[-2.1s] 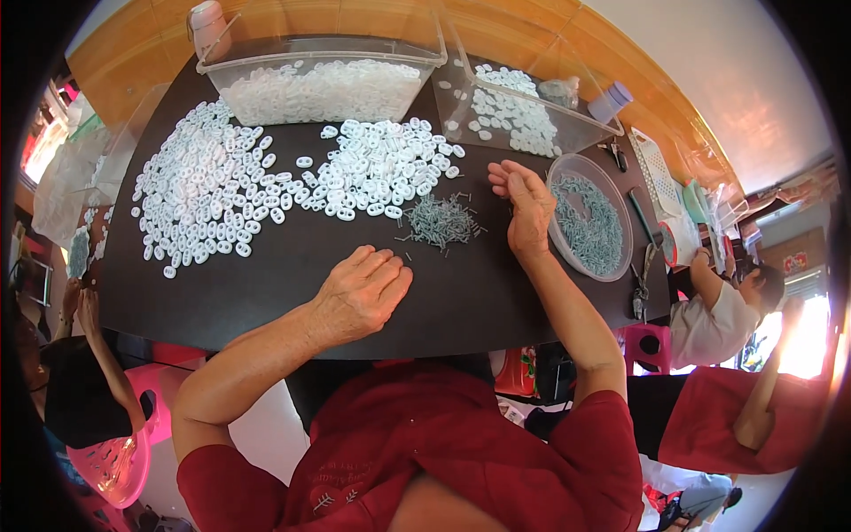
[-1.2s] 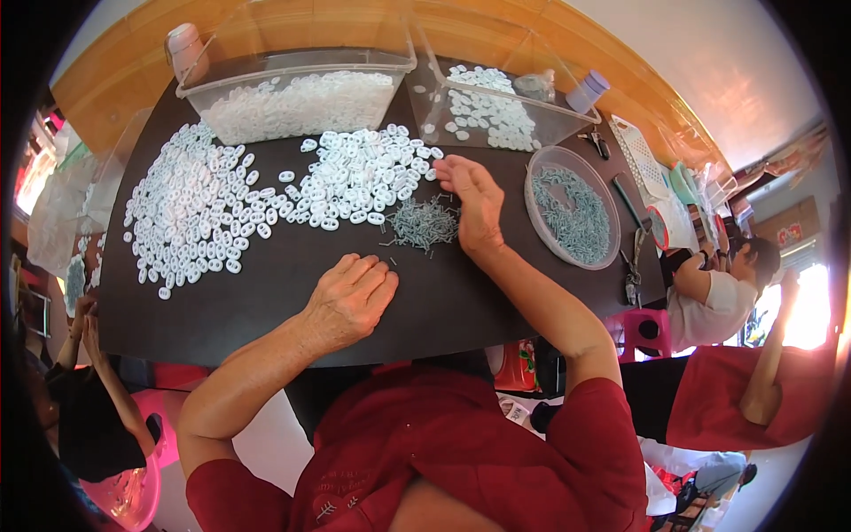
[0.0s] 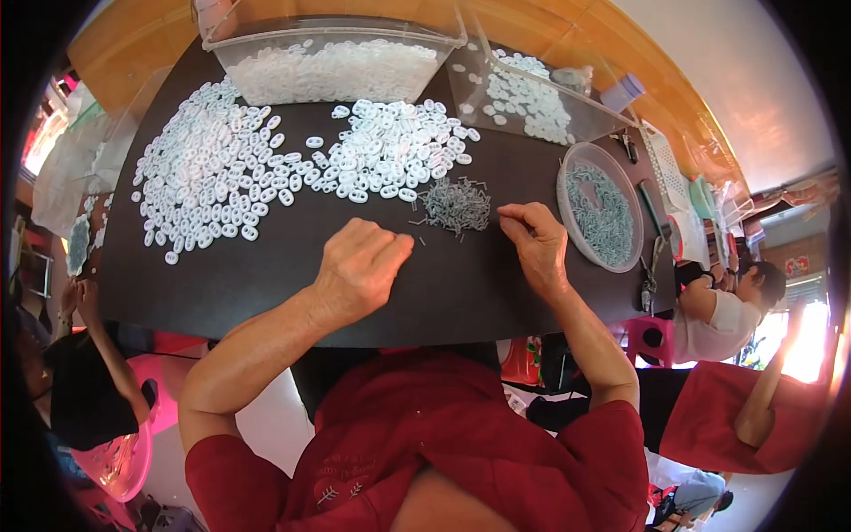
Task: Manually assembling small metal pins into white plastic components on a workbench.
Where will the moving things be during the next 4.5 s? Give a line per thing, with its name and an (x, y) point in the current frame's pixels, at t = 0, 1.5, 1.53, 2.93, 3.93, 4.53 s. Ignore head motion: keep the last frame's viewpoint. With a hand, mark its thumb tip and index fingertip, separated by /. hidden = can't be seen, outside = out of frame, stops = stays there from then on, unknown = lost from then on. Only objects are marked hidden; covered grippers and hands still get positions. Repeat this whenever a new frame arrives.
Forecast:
left hand: (394, 256)/(404, 244) (306, 139)/(318, 132) (307, 138)/(319, 131) (296, 149)/(305, 141) (305, 141)/(303, 139) (333, 231)/(333, 221)
right hand: (504, 224)/(503, 213) (444, 258)/(448, 250) (443, 258)/(448, 250) (448, 256)/(449, 252) (454, 255)/(455, 251) (437, 258)/(435, 252)

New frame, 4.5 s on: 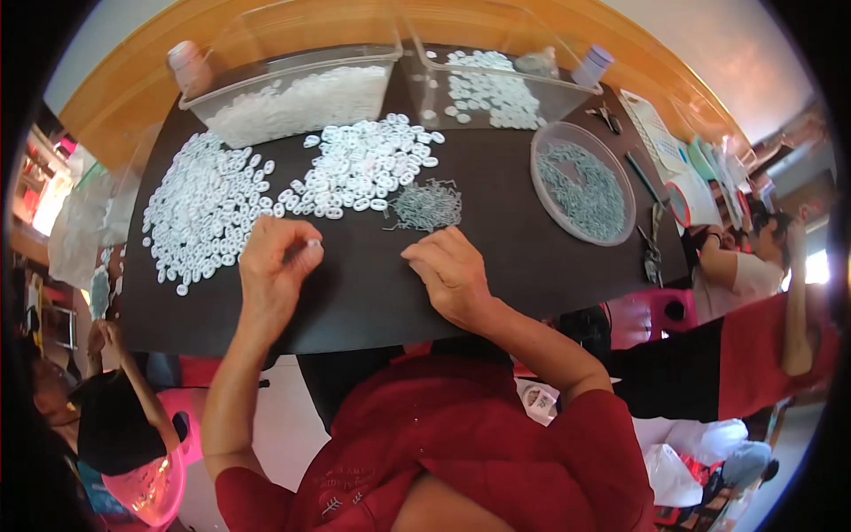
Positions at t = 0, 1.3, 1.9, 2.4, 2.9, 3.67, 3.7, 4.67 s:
small white plastic insert: (314, 243) (375, 280) (375, 286) (371, 287) (368, 278) (368, 279) (367, 278) hidden
left hand: (314, 248)/(311, 238) (378, 281)/(381, 275) (378, 289)/(377, 281) (376, 290)/(373, 283) (371, 283)/(371, 274) stops
right hand: (416, 260)/(411, 254) (395, 282)/(389, 266) (393, 287)/(387, 272) (387, 287)/(381, 276) (382, 278)/(377, 265) (381, 275)/(379, 275) (382, 273)/(380, 273) (386, 209)/(384, 202)

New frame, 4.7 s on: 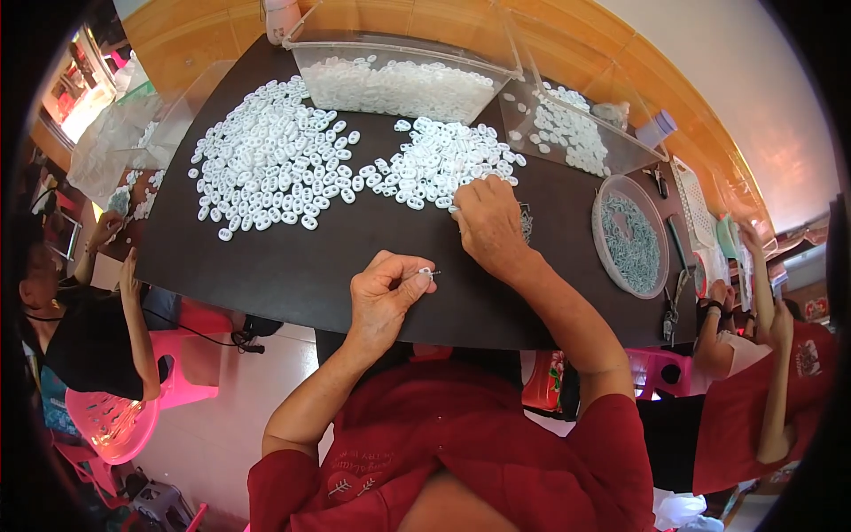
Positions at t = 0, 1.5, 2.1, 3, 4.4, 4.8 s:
right hand: (458, 213)/(461, 206) (449, 267)/(446, 256) (447, 268)/(441, 256) (446, 270)/(440, 257) (433, 283)/(434, 254) (433, 283)/(434, 257)

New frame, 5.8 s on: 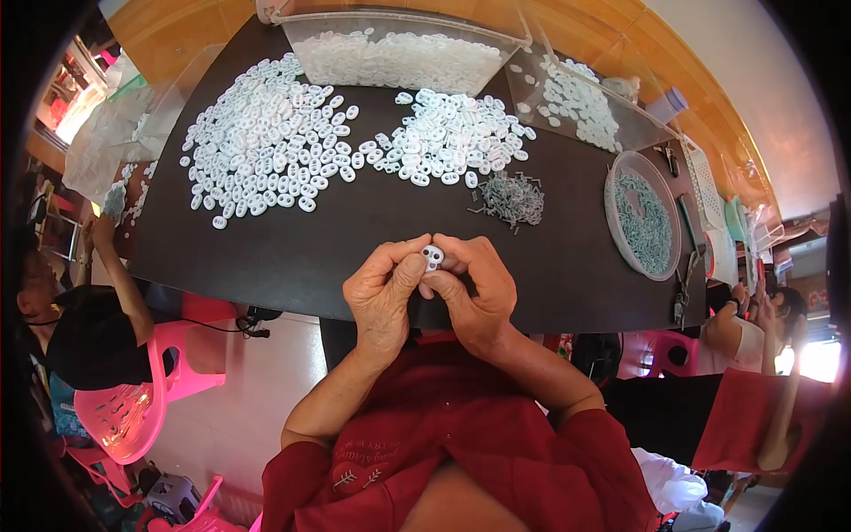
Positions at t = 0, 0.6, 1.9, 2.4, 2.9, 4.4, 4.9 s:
white oval plastic shell: (433, 258) (432, 260) (427, 267) (464, 249) hidden hidden hidden
left hand: (418, 258)/(425, 240) (416, 258)/(425, 248) (414, 270)/(419, 257) (429, 266)/(436, 250) (417, 190)/(426, 179) (359, 176)/(367, 170) (370, 184)/(371, 176)
right hand: (433, 271)/(436, 244) (432, 270)/(433, 249) (426, 270)/(434, 254) (476, 250)/(479, 242) (617, 75)/(621, 68) (478, 249)/(482, 249) (475, 251)/(481, 250)

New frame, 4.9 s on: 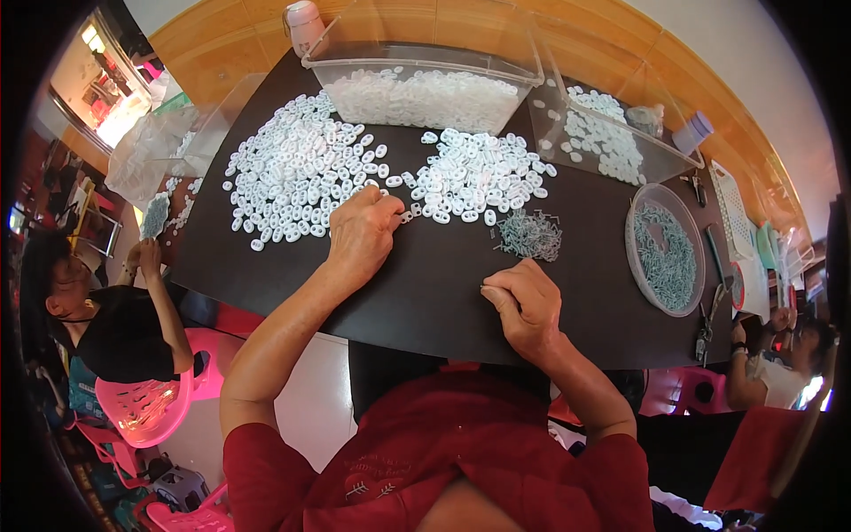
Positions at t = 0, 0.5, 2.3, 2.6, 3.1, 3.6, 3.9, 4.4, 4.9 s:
small white plastic insert: hidden (411, 222) (447, 292) (447, 296) (445, 291) (447, 291) (440, 284) stops
white oval plastic shell: (489, 217) (489, 217) (489, 217) (489, 217) (489, 217) (489, 217) (489, 217) (483, 219) (463, 268)
left hand: (397, 219)/(398, 212) (406, 224)/(397, 221) (448, 295)/(450, 288) (448, 298)/(448, 288) (447, 294)/(449, 282) (447, 294)/(450, 287) (437, 286)/(442, 277) stops
right hand: (490, 286)/(494, 286) (483, 291)/(486, 289) (461, 295)/(459, 293) (461, 294)/(457, 293) (461, 290)/(460, 290) (459, 292)/(460, 294) (503, 217)/(507, 218) (484, 222)/(492, 218) (473, 263)/(463, 259)

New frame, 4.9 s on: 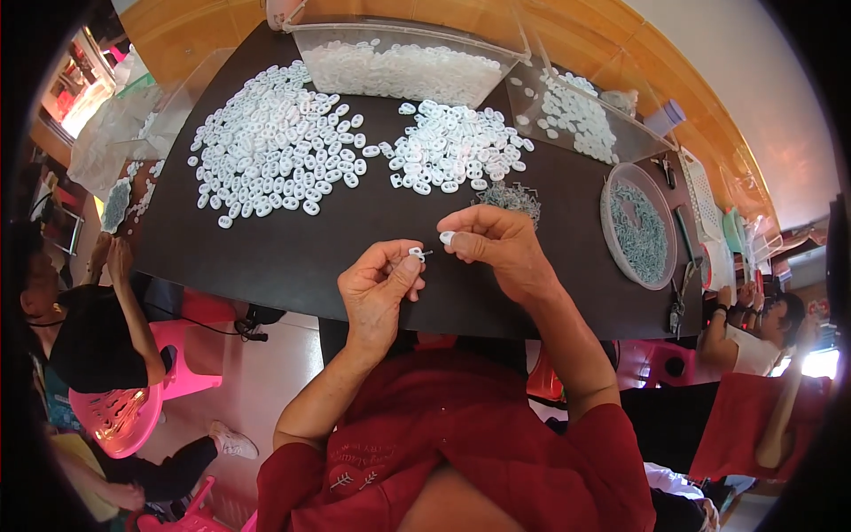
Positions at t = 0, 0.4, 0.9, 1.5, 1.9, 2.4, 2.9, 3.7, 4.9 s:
white oval plastic shell: (447, 238) (447, 254) (438, 254) (438, 253) (431, 256) (428, 255) (427, 256) (430, 258) (421, 264)
right hand: (457, 232)/(445, 229) (451, 240)/(435, 244) (444, 253)/(433, 244) (443, 250)/(436, 243) (439, 251)/(432, 245) (439, 253)/(432, 245) (443, 256)/(434, 246) (431, 272)/(434, 244) (420, 279)/(424, 253)

